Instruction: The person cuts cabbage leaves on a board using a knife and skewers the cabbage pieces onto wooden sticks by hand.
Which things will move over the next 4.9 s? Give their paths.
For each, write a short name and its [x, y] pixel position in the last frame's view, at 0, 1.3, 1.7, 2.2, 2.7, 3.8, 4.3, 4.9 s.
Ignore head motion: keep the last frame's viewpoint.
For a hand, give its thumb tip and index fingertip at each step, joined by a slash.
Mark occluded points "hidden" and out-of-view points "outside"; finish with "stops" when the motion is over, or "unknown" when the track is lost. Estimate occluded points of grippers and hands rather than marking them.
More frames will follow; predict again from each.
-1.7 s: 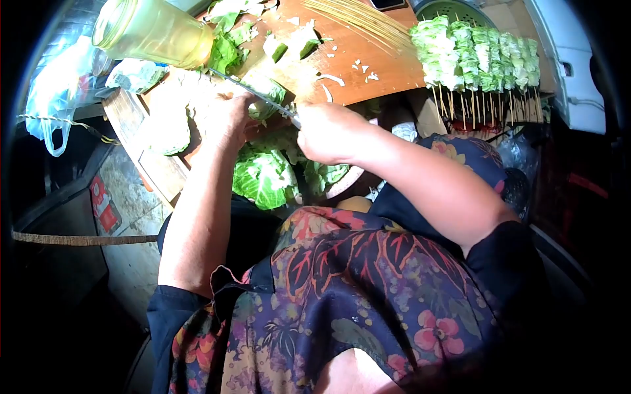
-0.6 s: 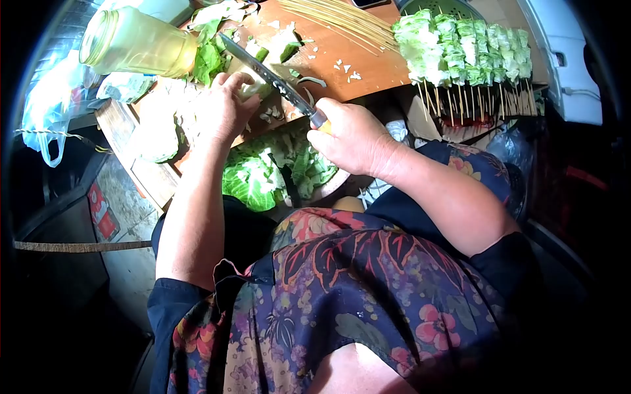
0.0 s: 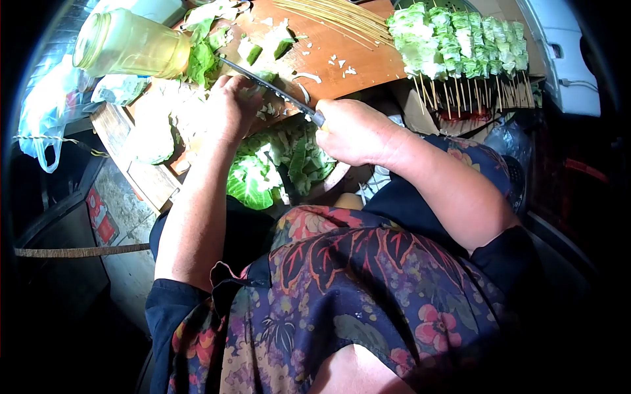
cleaver with wooden handle: [277, 92] [257, 76] [255, 88] [249, 84] [252, 70] [247, 108] [246, 123] [238, 128]
cabbage wedge: [258, 87] [240, 82] [241, 83] [239, 81] [232, 70] hidden hidden hidden
cabbage wedge: hidden hidden hidden hidden hidden [226, 128] [237, 130] [239, 126]
left hand: [258, 97]/[250, 86] [239, 90]/[230, 80] [239, 89]/[232, 82] [238, 89]/[228, 82] [233, 81]/[225, 67] [217, 124]/[216, 126] [229, 125]/[232, 134] [231, 122]/[237, 133]
right hand: [325, 131]/[331, 127] [300, 116]/[303, 109] [306, 124]/[312, 117] [296, 115]/[300, 107] [291, 107]/[299, 102] [288, 149]/[297, 139] [282, 172]/[290, 160] [272, 179]/[284, 167]

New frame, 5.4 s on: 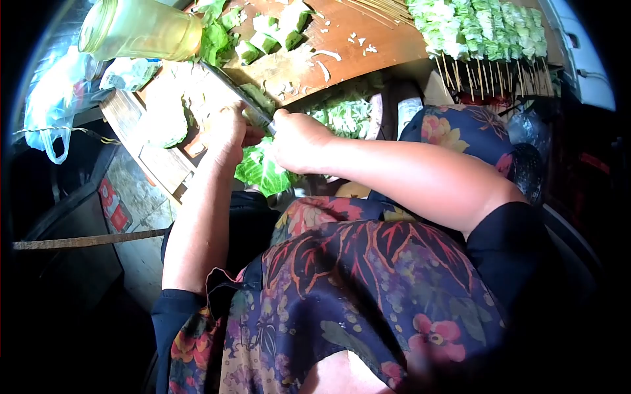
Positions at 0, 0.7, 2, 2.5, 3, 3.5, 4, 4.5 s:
cleaver with wooden handle: [245, 100] [310, 109] [259, 83] [250, 84] [248, 103] [250, 108] [237, 97] [234, 102]
cabbage wedge: [253, 102] [239, 103] [253, 84] [250, 85] [248, 88] [246, 92] [245, 90] hidden
left hand: [240, 101]/[254, 112] [234, 97]/[237, 96] [246, 84]/[243, 86] [242, 92]/[238, 99] [237, 97]/[236, 96] [237, 96]/[237, 98] [236, 97]/[236, 97] [208, 101]/[212, 100]
right hand: [278, 143]/[287, 131] [326, 161]/[336, 151] [312, 117]/[313, 105] [302, 117]/[302, 104] [304, 139]/[307, 125] [302, 142]/[308, 130] [286, 127]/[290, 116] [287, 131]/[288, 117]

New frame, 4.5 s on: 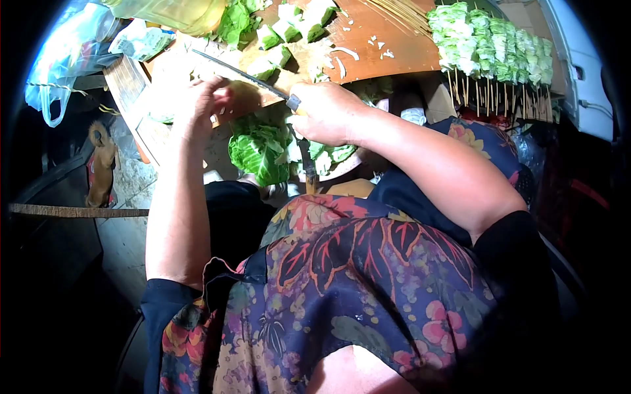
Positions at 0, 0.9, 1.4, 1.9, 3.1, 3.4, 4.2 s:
cleaver with wooden handle: [252, 80] [331, 139] [316, 133] stops
wooden skewer: hidden hidden [385, 9] [368, 30] [276, 59] [279, 54] [294, 45]
cabbage chunk: [209, 83] [229, 31] [241, 33] [237, 38] [214, 27] [227, 20] [300, 45]
left hand: [219, 79]/[223, 80] [223, 34]/[222, 33] [237, 39]/[240, 32] [237, 40]/[238, 35] [221, 30]/[204, 21] [233, 29]/[218, 14] [300, 51]/[289, 28]
right hand: [300, 119]/[302, 106] [374, 144]/[372, 140] [384, 26]/[395, 18] [379, 44]/[388, 46] [316, 93]/[320, 96] [316, 83]/[318, 93] [316, 59]/[320, 77]

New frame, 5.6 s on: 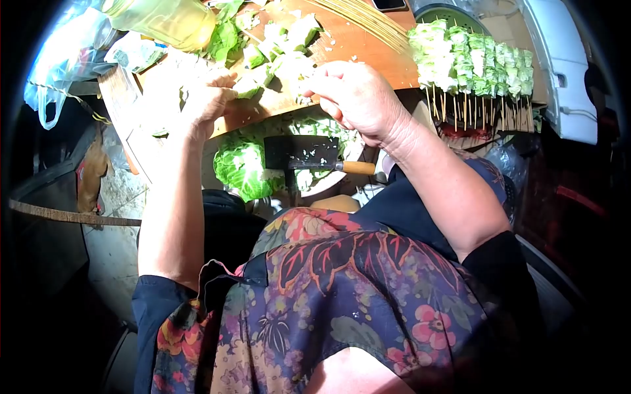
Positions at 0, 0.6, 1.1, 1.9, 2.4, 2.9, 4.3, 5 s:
wooden skewer: [296, 76] [279, 90] [257, 97] [256, 96] [259, 98] [265, 98] [305, 112] [315, 125]
cabbage chunk: [294, 72] [283, 91] [271, 102] [270, 102] [273, 105] [276, 105] [313, 116] [320, 130]
cabbage chunk: [244, 87] [212, 78] [201, 59] [200, 55] [207, 51] [228, 55] [287, 88] [304, 110]
left hand: [237, 91]/[236, 77] [230, 79]/[228, 82] [203, 65]/[199, 60] [204, 60]/[189, 47] [206, 55]/[197, 47] [226, 57]/[216, 50] unknown
right hand: [311, 81]/[310, 99] [298, 112]/[302, 119] [287, 122]/[293, 132] [291, 123]/[295, 131] [291, 126]/[293, 134] [291, 124]/[292, 134] [323, 136]/[311, 129] [336, 159]/[334, 160]

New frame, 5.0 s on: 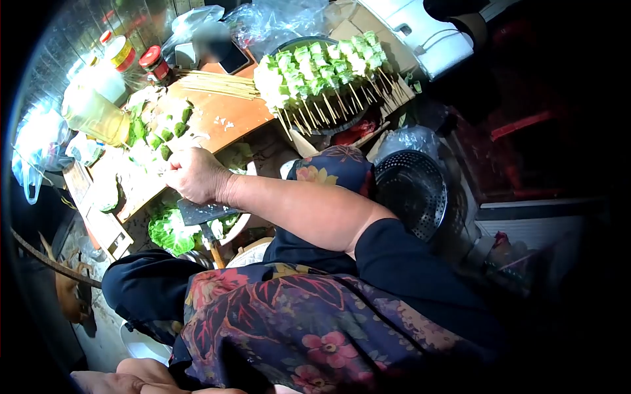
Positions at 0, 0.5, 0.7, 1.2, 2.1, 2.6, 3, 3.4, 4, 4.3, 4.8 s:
wooden skewer: [151, 161] [153, 164] [153, 163] [159, 153] [137, 124] [128, 116] [138, 98] [141, 103] [137, 112] [135, 129] [129, 142]
cabbage chunk: [155, 163] [157, 167] [157, 166] [164, 157] [141, 128] [131, 120] [141, 101] [145, 104] [141, 114] [140, 131] [136, 144]
cabbage chunk: [141, 153] [142, 156] [143, 155] [148, 146] [129, 119] [120, 111] [128, 90] [132, 96] [127, 106] [125, 124] [120, 137]
cabbage chunk: [165, 153] [165, 153] [165, 153] [165, 153] [165, 153] [165, 153] [165, 153] [165, 153] [164, 152] [126, 130] [108, 136]
left hand: outside outside outside outside [81, 340]/[82, 335] [58, 260]/[62, 256] [98, 133]/[103, 133] [155, 151]/[153, 150] [166, 145]/[162, 152] [119, 131]/[118, 127] [102, 136]/[100, 130]
right hand: [168, 177]/[173, 181] [169, 183]/[176, 185] [173, 180]/[178, 184] [177, 175]/[183, 176] [147, 141]/[147, 146] [140, 130]/[143, 136] [147, 100]/[146, 113] [150, 109]/[153, 119] [148, 120]/[152, 129] [151, 136]/[156, 143] [147, 150]/[152, 157]

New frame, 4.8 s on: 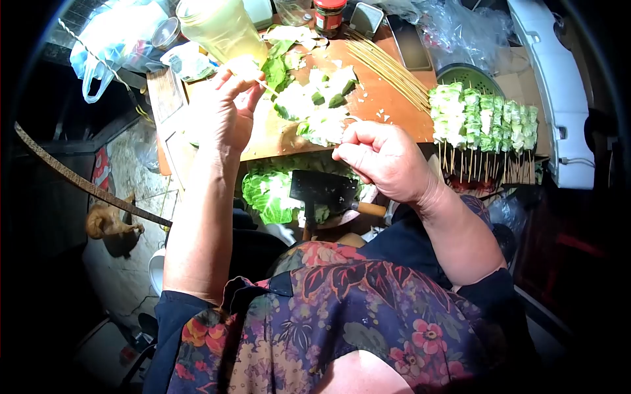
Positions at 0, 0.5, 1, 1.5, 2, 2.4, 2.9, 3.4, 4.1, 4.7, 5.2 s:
wooden skewer: [309, 118] [303, 120] [305, 120] [306, 120] [308, 125] [307, 124] [305, 124] [310, 123] [319, 123] [321, 111] [293, 125]
cabbage chunk: [320, 128] [318, 131] [318, 130] [319, 130] [321, 135] [320, 134] [318, 134] [320, 133] [330, 132] [329, 122] [298, 131]
cabbage chunk: [294, 102] [290, 106] [292, 104] [292, 103] [296, 109] [293, 108] [292, 109] [296, 107] [306, 105] [310, 94] [278, 109]
cabbage chunk: [245, 71] [234, 68] [238, 71] [240, 71] [240, 70] [239, 70] [240, 72] [245, 70] [276, 75] [288, 80] [263, 88]
left hand: [248, 76]/[243, 62] [231, 69]/[227, 59] [225, 70]/[233, 67] [231, 68]/[235, 63] [231, 67]/[235, 60] [232, 67]/[237, 64] [234, 69]/[239, 67] [244, 68]/[235, 59] [264, 71]/[264, 61] [272, 66]/[268, 53] [239, 69]/[267, 73]
right hand: [341, 150]/[341, 158] [340, 158]/[341, 167] [341, 157]/[342, 165] [343, 157]/[344, 168] [345, 158]/[342, 167] [344, 161]/[343, 168] [342, 163]/[344, 169] [342, 159]/[345, 166] [344, 159]/[349, 171] [340, 146]/[344, 157] [317, 159]/[317, 171]

